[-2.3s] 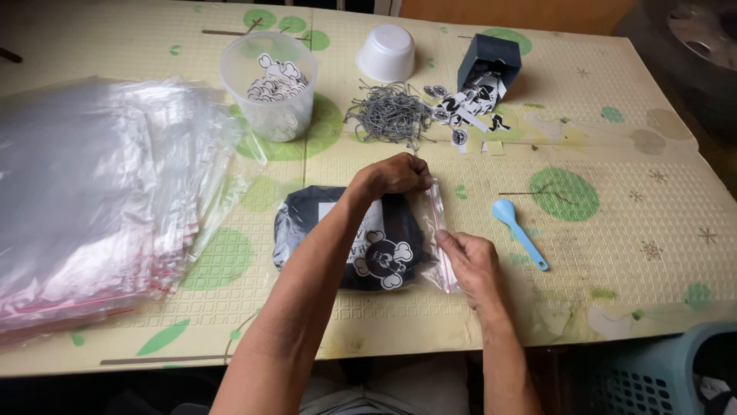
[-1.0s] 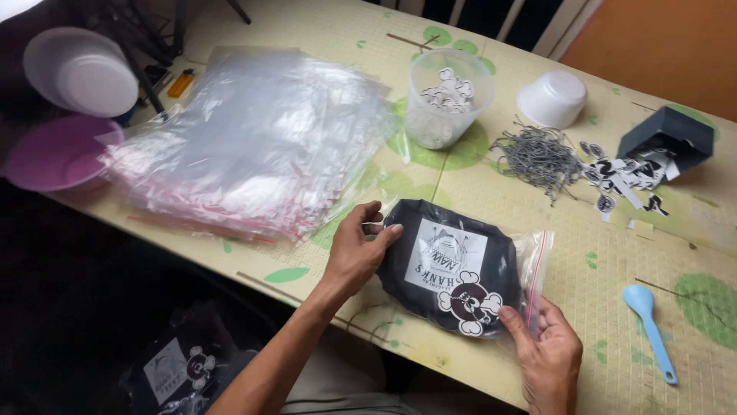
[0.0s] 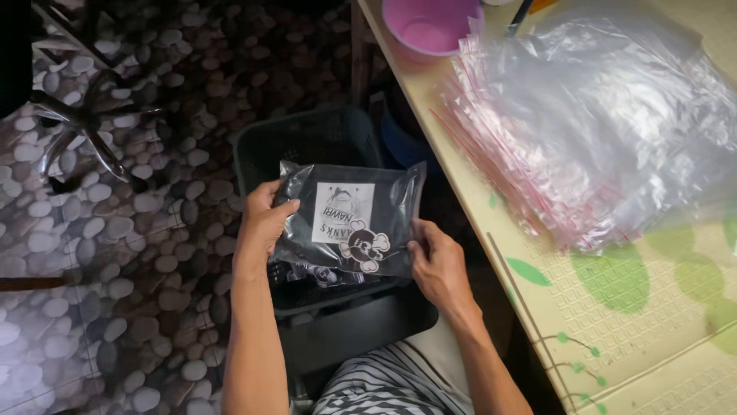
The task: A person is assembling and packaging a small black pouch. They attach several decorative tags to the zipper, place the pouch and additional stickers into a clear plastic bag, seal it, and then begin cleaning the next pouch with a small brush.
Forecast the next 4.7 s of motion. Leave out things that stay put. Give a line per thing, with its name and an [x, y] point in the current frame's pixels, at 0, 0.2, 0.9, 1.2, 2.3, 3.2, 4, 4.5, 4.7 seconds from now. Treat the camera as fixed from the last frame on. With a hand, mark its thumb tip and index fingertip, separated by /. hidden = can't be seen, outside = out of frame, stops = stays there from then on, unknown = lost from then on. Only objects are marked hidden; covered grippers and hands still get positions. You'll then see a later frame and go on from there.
black pouch sealed in clear plastic bag: [348, 221] [330, 220] [360, 254] hidden hidden hidden hidden hidden hidden
left hand: [298, 200]/[285, 184] [284, 199]/[251, 192] [465, 264]/[474, 235] outside/[608, 391] outside outside outside outside outside
right hand: [410, 242]/[410, 222] [391, 247]/[400, 225] [446, 363]/[455, 323] outside outside outside outside outside outside

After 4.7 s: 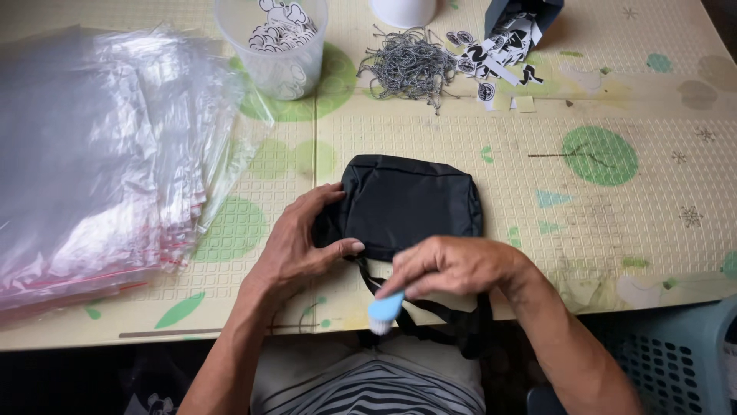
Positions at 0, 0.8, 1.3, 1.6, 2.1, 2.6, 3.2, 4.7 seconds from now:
small light blue brush: [391, 304] [402, 160] [401, 160] [396, 162] [373, 222] [400, 203] [429, 206] [386, 238]
left hand: [361, 242]/[343, 194] [352, 157]/[345, 164] [355, 157]/[344, 150] [352, 225]/[346, 196] [358, 250]/[349, 195] [366, 252]/[361, 189] [366, 252]/[362, 191] [369, 261]/[359, 190]
right hand: [402, 271]/[375, 273] [368, 206]/[409, 146] [366, 207]/[407, 142] [377, 200]/[395, 150] [389, 223]/[369, 215] [412, 209]/[396, 202] [442, 218]/[426, 208] [397, 248]/[384, 238]

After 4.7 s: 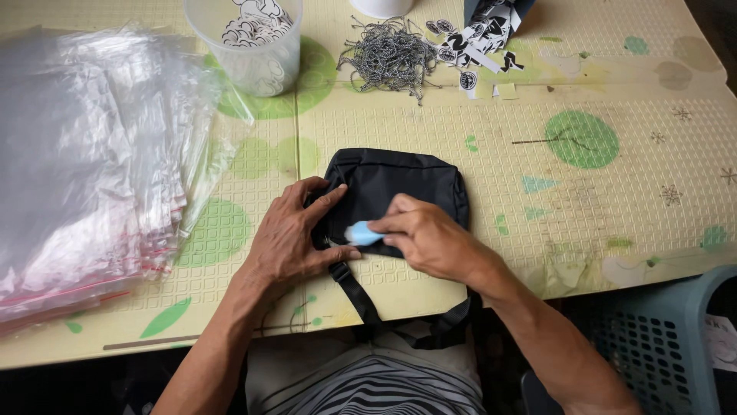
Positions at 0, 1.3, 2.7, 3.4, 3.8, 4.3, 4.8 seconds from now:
black pouch with strap and white label: [394, 204] [387, 204] [395, 204] [394, 206] [392, 204] [393, 206] [399, 189]
small light blue brush: [373, 233] [403, 154] [434, 116] [483, 160] [475, 210] [424, 301] [494, 224]
left hand: [358, 256]/[344, 186] [349, 188]/[334, 171] [350, 208]/[335, 165] [444, 167]/[426, 156] [433, 171]/[418, 162] [439, 168]/[429, 164] [401, 248]/[401, 224]
right hand: [385, 242]/[371, 233] [408, 166]/[406, 143] [450, 125]/[435, 112] [495, 172]/[487, 150] [497, 229]/[470, 209] [441, 312]/[414, 292] [511, 243]/[495, 215]

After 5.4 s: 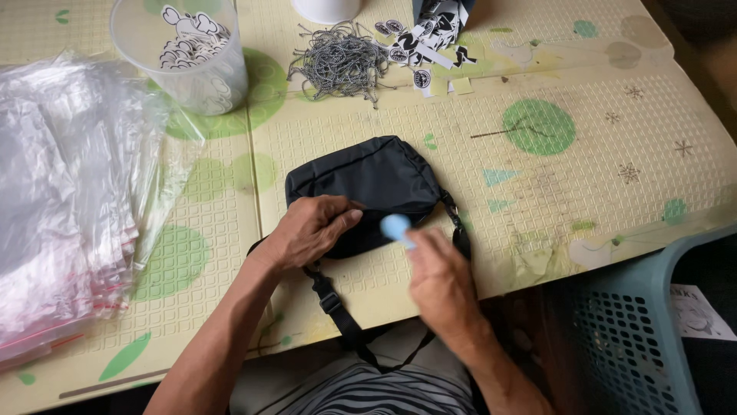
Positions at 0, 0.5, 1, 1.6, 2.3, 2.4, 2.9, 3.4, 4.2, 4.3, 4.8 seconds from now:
black pouch with strap and white label: [362, 194] [363, 193] [365, 199] [364, 198] [357, 207] [355, 208] [357, 206] [364, 199] [337, 206] [341, 205] [336, 208]
small light blue brush: [402, 233] [465, 219] [478, 261] [478, 204] [296, 259] [298, 270] [345, 316] [511, 241] [372, 204] [314, 221] [298, 197]
left hand: [358, 213]/[360, 224] [396, 239]/[375, 217] [435, 242]/[434, 188] [427, 239]/[435, 191] [325, 159]/[364, 189] [320, 161]/[363, 185] [335, 169]/[365, 185] [477, 227]/[443, 199] [274, 251]/[252, 216] [276, 254]/[251, 227] [294, 256]/[274, 227]
right hand: [413, 250]/[401, 236] [474, 232]/[469, 220] [491, 273]/[477, 250] [496, 223]/[484, 200] [316, 272]/[300, 256] [316, 287]/[300, 265] [360, 319]/[340, 304] [514, 262]/[517, 236] [387, 220]/[373, 192] [333, 235]/[308, 215] [313, 199]/[301, 197]

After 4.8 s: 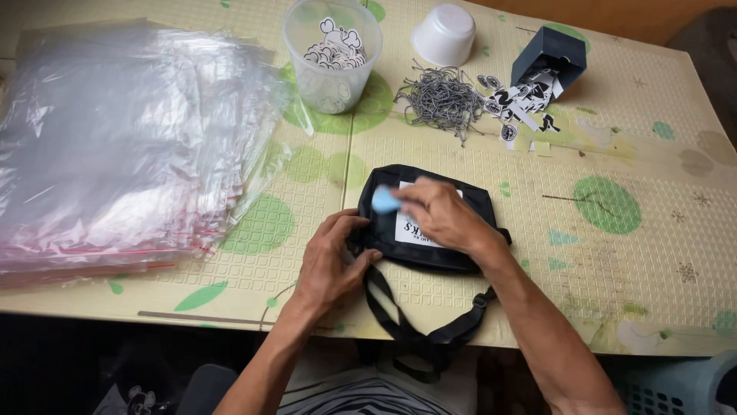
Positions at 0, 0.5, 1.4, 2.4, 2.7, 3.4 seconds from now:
small light blue brush: [391, 202] [414, 203] [448, 254] [488, 292] [396, 257] [510, 265]
left hand: [376, 252]/[366, 221] [400, 267]/[380, 220] [409, 263]/[382, 221] [409, 263]/[379, 220] [400, 275]/[379, 219] [419, 268]/[384, 224]
right hand: [405, 207]/[393, 203] [430, 207]/[416, 201] [463, 251]/[449, 249] [502, 285]/[477, 284] [409, 262]/[396, 253] [513, 276]/[506, 258]

